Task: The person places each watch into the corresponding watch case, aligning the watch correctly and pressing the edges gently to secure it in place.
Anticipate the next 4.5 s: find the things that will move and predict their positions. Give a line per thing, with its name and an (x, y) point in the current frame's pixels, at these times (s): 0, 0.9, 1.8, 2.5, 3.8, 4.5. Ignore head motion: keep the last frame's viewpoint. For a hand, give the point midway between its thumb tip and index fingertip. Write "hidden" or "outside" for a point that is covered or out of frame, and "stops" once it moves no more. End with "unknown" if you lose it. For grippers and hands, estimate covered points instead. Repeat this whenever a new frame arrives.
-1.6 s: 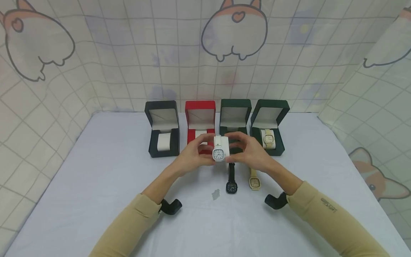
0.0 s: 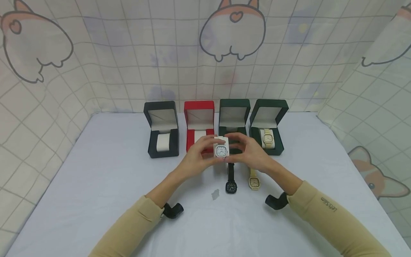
white watch on white cushion: (221, 148) (222, 146) (226, 142) (232, 137) stops
left hand: (222, 151) (221, 144) (225, 137) (223, 140) (226, 141) (233, 139)
right hand: (224, 147) (224, 145) (228, 142) (233, 136) (234, 137) (243, 130)

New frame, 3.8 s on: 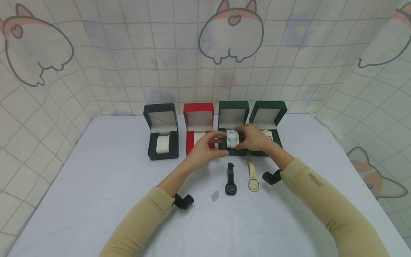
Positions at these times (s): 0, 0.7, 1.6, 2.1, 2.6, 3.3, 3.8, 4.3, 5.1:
left hand: (226, 143) (232, 140) (251, 120) (257, 111) (263, 105) (264, 108) (265, 114) (266, 117) (266, 120)
right hand: (233, 139) (242, 132) (274, 102) (272, 103) (272, 106) (273, 110) (274, 112) (275, 118) (275, 122)

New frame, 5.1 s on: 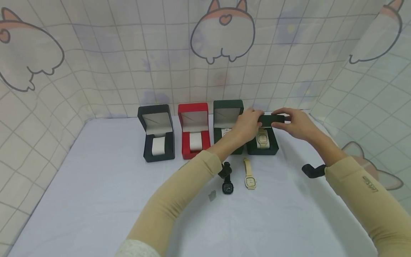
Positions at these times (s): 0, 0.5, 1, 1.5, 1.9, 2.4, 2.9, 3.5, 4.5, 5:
left hand: (260, 119) (260, 124) (261, 126) (259, 136) (258, 138) (258, 141) (252, 136) (237, 125) (226, 108) (226, 109)
right hand: (269, 120) (269, 124) (270, 127) (268, 133) (268, 136) (268, 137) (266, 131) (252, 118) (238, 104) (235, 104)

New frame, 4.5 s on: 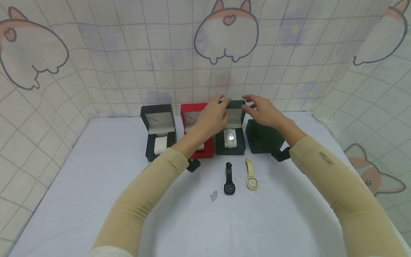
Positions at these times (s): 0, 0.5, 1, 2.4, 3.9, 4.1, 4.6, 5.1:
left hand: (229, 108) (229, 109) (228, 110) (226, 115) (227, 122) (227, 121) (227, 124) (227, 125)
right hand: (241, 104) (238, 104) (238, 106) (239, 113) (238, 121) (238, 121) (238, 124) (238, 125)

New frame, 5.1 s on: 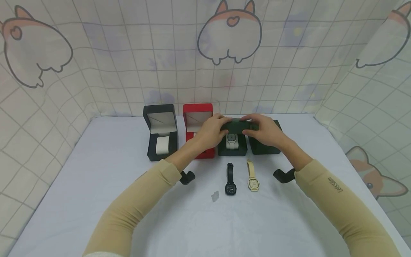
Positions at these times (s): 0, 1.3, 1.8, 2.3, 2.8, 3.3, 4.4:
left hand: (229, 126) (226, 138) (221, 137) (210, 137) (201, 138) (199, 140) (198, 141)
right hand: (240, 126) (241, 136) (242, 136) (245, 143) (249, 155) (251, 164) (249, 175)

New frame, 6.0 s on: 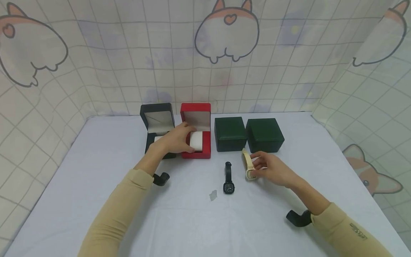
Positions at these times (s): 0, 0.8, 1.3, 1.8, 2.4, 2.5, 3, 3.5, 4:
cream watch: (249, 167) (250, 162) (249, 161) (249, 157) (248, 154) (247, 153) (242, 151) (235, 150) (232, 151)
white watch cushion: (196, 141) (197, 137) (197, 137) (199, 140) (202, 144) (203, 145) (207, 149) (213, 150) (216, 151)
left hand: (196, 140) (196, 137) (195, 136) (196, 138) (199, 141) (200, 142) (204, 146) (209, 146) (213, 147)
right hand: (248, 164) (248, 160) (248, 158) (248, 154) (247, 150) (246, 150) (242, 149) (235, 148) (231, 149)

